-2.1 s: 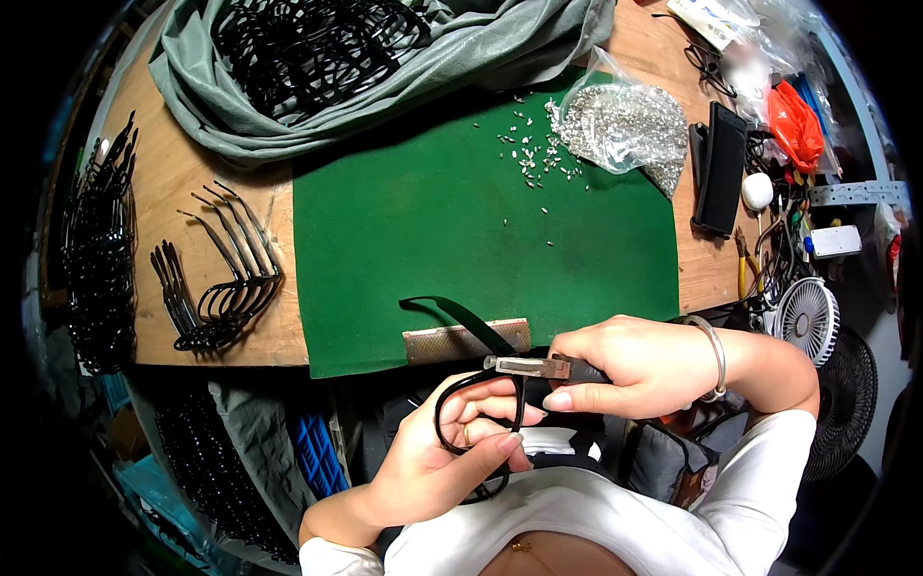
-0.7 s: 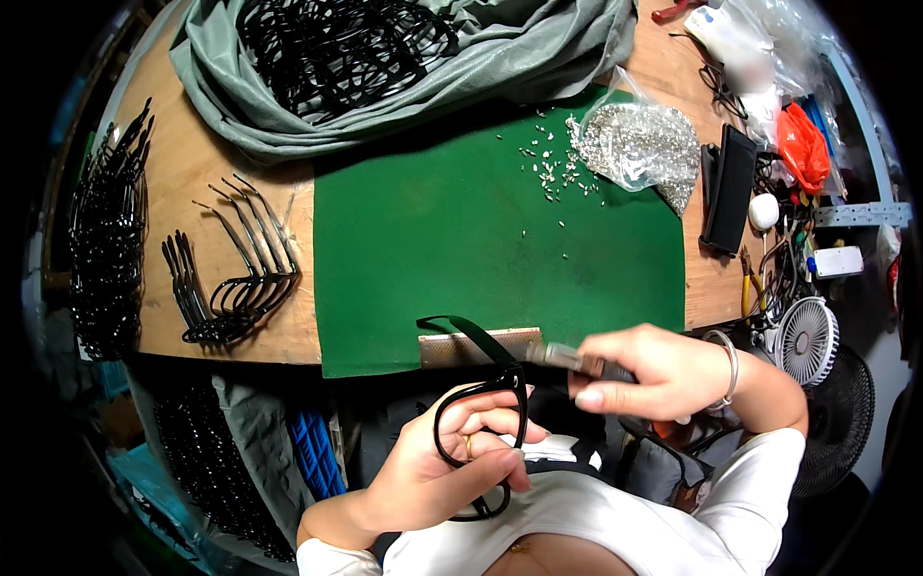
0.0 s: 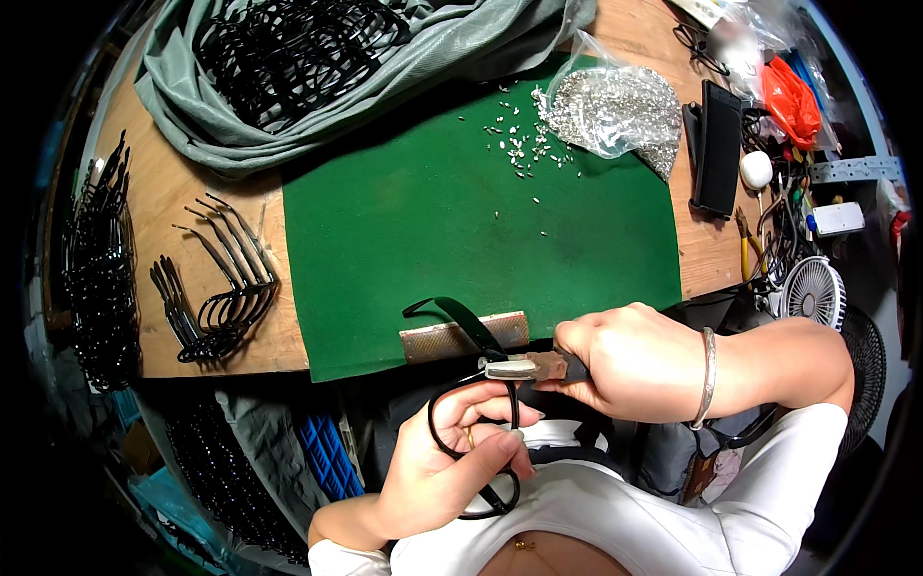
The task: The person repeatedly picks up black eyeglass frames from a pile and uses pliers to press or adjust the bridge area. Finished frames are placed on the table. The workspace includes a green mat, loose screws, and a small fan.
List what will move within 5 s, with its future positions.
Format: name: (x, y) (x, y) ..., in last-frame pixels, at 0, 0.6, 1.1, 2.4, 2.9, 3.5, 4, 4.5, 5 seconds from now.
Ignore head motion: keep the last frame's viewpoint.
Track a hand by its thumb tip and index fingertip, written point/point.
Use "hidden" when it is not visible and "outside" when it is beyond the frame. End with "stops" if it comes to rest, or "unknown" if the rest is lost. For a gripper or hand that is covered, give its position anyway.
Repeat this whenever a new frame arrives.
flat-nose pliers with dark handles: (548, 367) (551, 278) (553, 263) (550, 247) (546, 286) (515, 241) (543, 200) (583, 280) (542, 249)
black eyeglass frame: (479, 425) (370, 382) (256, 297) hidden hidden hidden hidden hidden hidden
nested stack of black eyeglass frames: (224, 310) (224, 310) (214, 310) (114, 228) (114, 228) (114, 228) (114, 228) hidden hidden
black eyeglass frame: hidden hidden hidden hidden hidden (329, 251) (380, 280) (434, 229) (449, 218)
left hand: (502, 447)/(505, 377) (401, 424)/(383, 349) (262, 302)/(224, 273) (232, 182)/(226, 159) (274, 114)/(269, 108) (240, 300)/(264, 275) (477, 393)/(339, 285) (513, 339)/(394, 253) (526, 344)/(415, 239)
right hand: (548, 394)/(580, 362) (544, 303)/(545, 280) (546, 291)/(555, 273) (539, 280)/(547, 264) (548, 311)/(549, 286) (542, 248)/(534, 207) (550, 226)/(556, 213) (533, 313)/(538, 296) (517, 319)/(515, 315)

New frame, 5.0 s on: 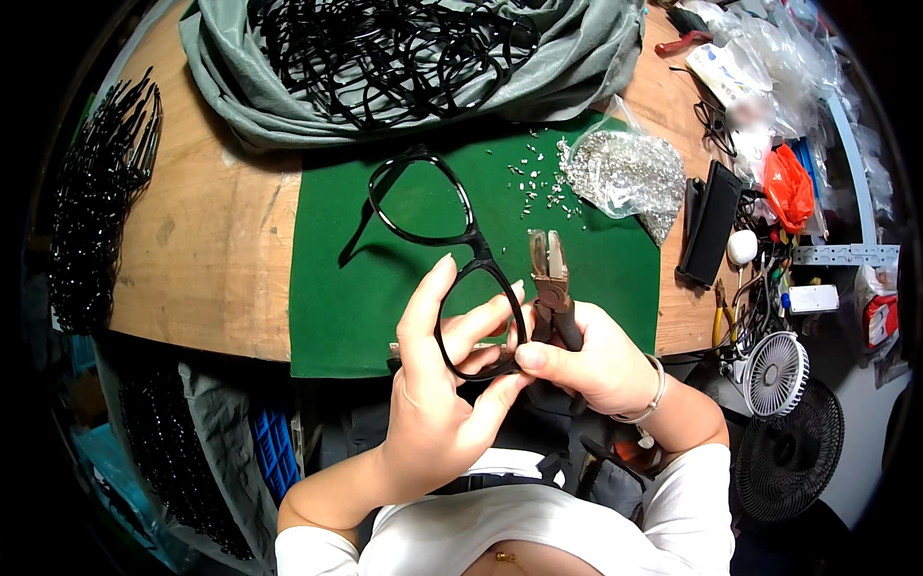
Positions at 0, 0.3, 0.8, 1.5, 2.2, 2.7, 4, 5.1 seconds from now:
flat-nose pliers with dark handles: (554, 292) (563, 343) (521, 392) (556, 303) (559, 321) (549, 298) (544, 335) (543, 389)
black eyeglass frame: (477, 248) (437, 257) (501, 266) (438, 337) (483, 372) (488, 405) (474, 437) (476, 440)
left hand: (521, 374)/(445, 260) (493, 408)/(398, 267) (494, 405)/(426, 267) (459, 426)/(402, 343) (498, 408)/(476, 348) (509, 428)/(495, 353) (497, 459)/(500, 390) (479, 461)/(492, 393)
right hand: (523, 351)/(516, 347) (544, 397)/(527, 380) (516, 426)/(533, 401) (553, 329)/(560, 287) (526, 345)/(534, 332) (511, 340)/(510, 348) (513, 382)/(516, 380) (538, 423)/(546, 405)

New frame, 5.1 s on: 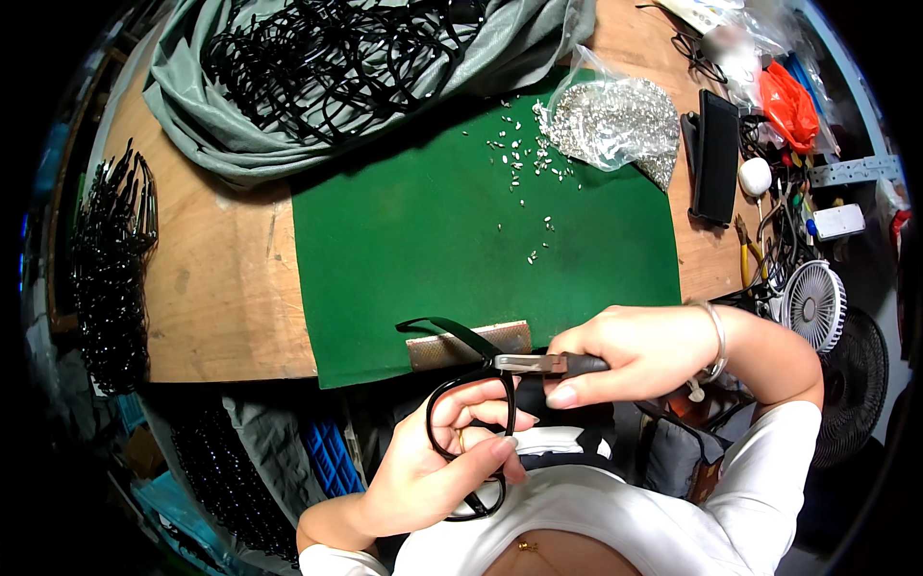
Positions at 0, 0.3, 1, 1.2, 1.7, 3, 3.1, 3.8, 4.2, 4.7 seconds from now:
flat-nose pliers with dark handles: (558, 364) (538, 295) (555, 296) (546, 287) (535, 250) (548, 282) (549, 285) (551, 294) (563, 382) (541, 374)
black eyeglass frame: (476, 429) (407, 409) (275, 331) stops
black eyeglass frame: hidden hidden hidden (412, 32) (418, 289) (463, 241) (470, 243) (461, 246) (452, 256) (457, 254)
left hand: (499, 446)/(503, 377) (434, 446)/(426, 377) (425, 36)/(412, 46) outside (477, 392)/(360, 293) (536, 377)/(434, 264) (538, 382)/(434, 264) (532, 376)/(429, 272) (517, 404)/(403, 266) (503, 387)/(416, 265)
right hand: (553, 401)/(567, 379) (538, 315)/(546, 291) (561, 310)/(556, 281) (569, 297)/(558, 254) (552, 267)/(551, 249) (525, 350)/(529, 354) (528, 353)/(528, 357) (520, 355)/(525, 353) (557, 424)/(547, 404) (539, 407)/(553, 375)

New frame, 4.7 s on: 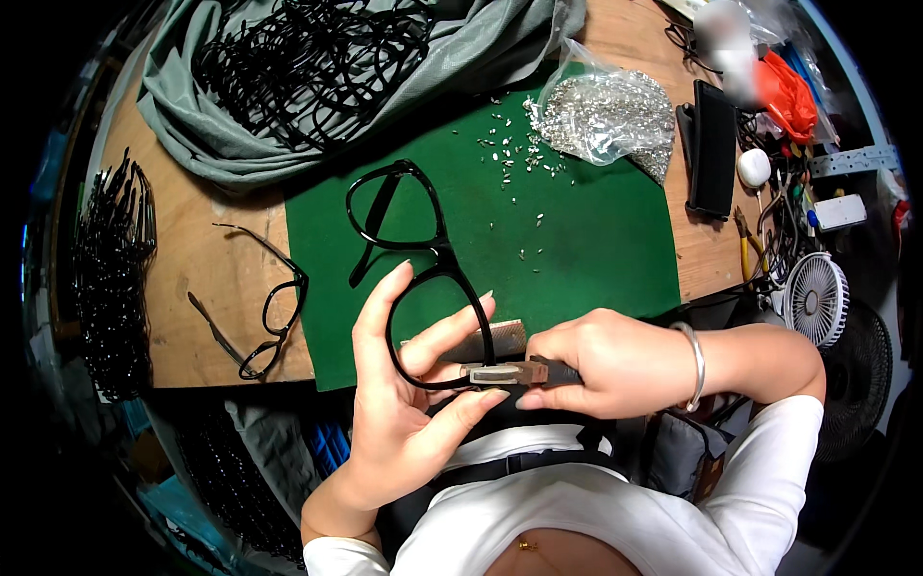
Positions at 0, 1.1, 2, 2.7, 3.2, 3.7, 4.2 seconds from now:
flat-nose pliers with dark handles: (534, 373) (560, 285) (565, 314) (546, 373) (545, 298) (540, 290) (573, 307)
black eyeglass frame: (443, 256) (490, 359) (466, 421) (475, 425) (457, 419) (259, 304) (247, 335)
left hand: (493, 388)/(403, 268) (515, 380)/(486, 336) (491, 442)/(477, 366) (493, 448)/(495, 389) (483, 438)/(482, 372) (281, 299)/(262, 294) (366, 73)/(339, 79)
right hand: (532, 407)/(546, 374) (518, 316)/(529, 303) (535, 365)/(539, 362) (541, 404)/(562, 374) (540, 323)/(548, 297) (530, 316)/(538, 300) (570, 333)/(568, 316)

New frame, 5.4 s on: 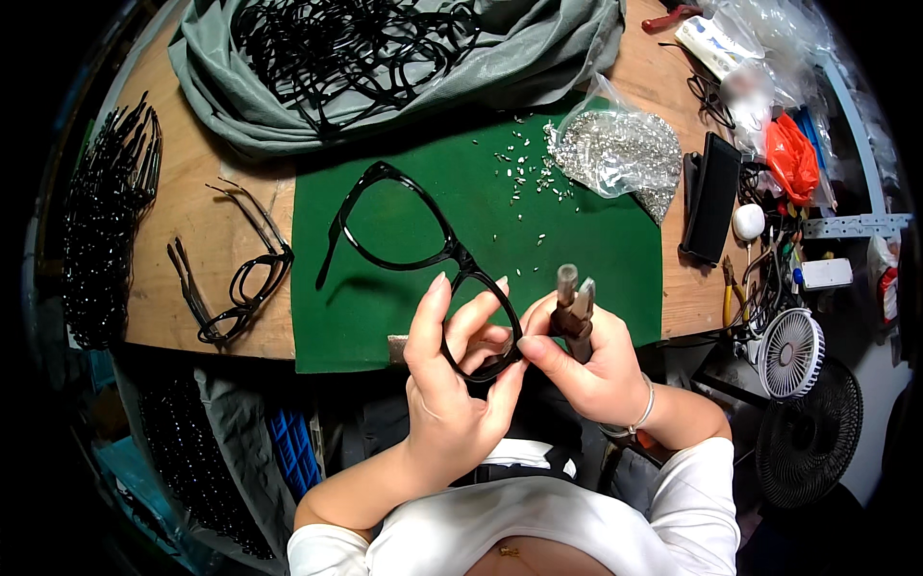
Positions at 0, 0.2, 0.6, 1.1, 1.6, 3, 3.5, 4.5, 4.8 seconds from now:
flat-nose pliers with dark handles: (574, 320) (569, 303) (548, 310) (540, 314) (539, 322) (553, 286) (515, 257) (548, 291) (543, 382)
black eyeglass frame: (457, 259) (451, 264) (485, 250) (467, 253) (457, 254) (406, 312) (453, 344) (470, 409) (451, 419)
left hand: (520, 364)/(440, 282) (512, 362)/(438, 292) (518, 375)/(454, 264) (513, 395)/(431, 270) (503, 393)/(419, 267) (455, 408)/(381, 318) (479, 408)/(457, 345) (490, 432)/(481, 357) (469, 443)/(477, 378)
right hand: (522, 348)/(531, 339) (518, 340)/(523, 335) (517, 363)/(498, 341) (509, 372)/(504, 371) (505, 369)/(508, 371) (547, 306)/(559, 292) (528, 278)/(532, 261) (514, 353)/(515, 350) (533, 416)/(532, 400)

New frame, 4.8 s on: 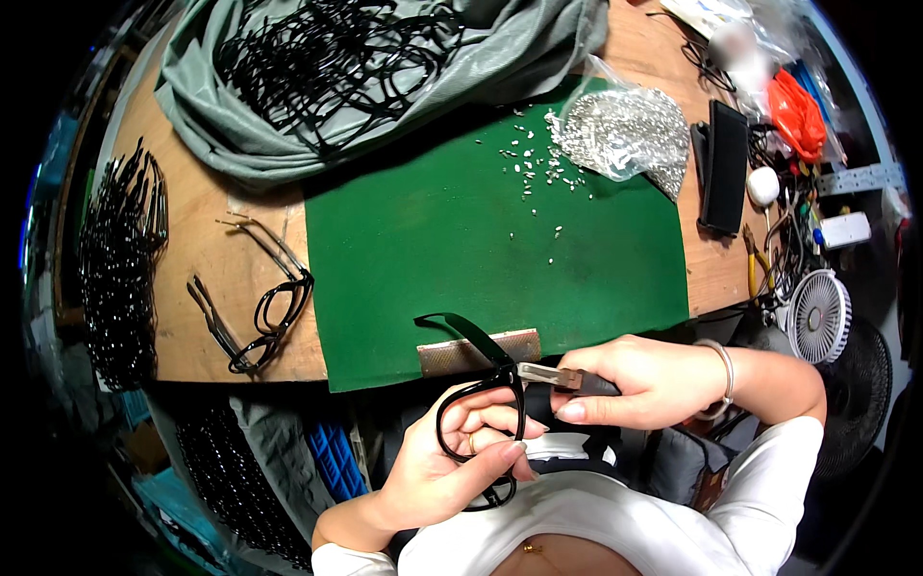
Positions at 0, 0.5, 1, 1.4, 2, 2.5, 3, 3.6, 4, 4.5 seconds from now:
flat-nose pliers with dark handles: (574, 380) (554, 378) (554, 294) (552, 290) (565, 325) (554, 248) (588, 298) (557, 293) (586, 349) (546, 386)
black eyeglass frame: (486, 425) (492, 430) (451, 418) (267, 298) (250, 328) stops
black eyeglass frame: hidden hidden hidden hidden hidden (364, 261) (453, 258) (479, 251) (446, 271) (462, 276)
left hand: (505, 448)/(507, 383) (513, 446)/(515, 387) (479, 453)/(472, 380) (284, 305)/(260, 279) (424, 66)/(403, 66) (415, 388)/(324, 299) (528, 362)/(424, 283) (535, 373)/(445, 269) (509, 410)/(401, 286) (525, 406)/(416, 285)
right hand: (566, 416)/(564, 398) (554, 400)/(576, 373) (548, 322)/(549, 301) (542, 323)/(548, 306) (559, 347)/(565, 322) (563, 266)/(567, 251) (548, 339)/(555, 325) (529, 355)/(531, 346) (568, 393)/(562, 376) (544, 413)/(566, 380)

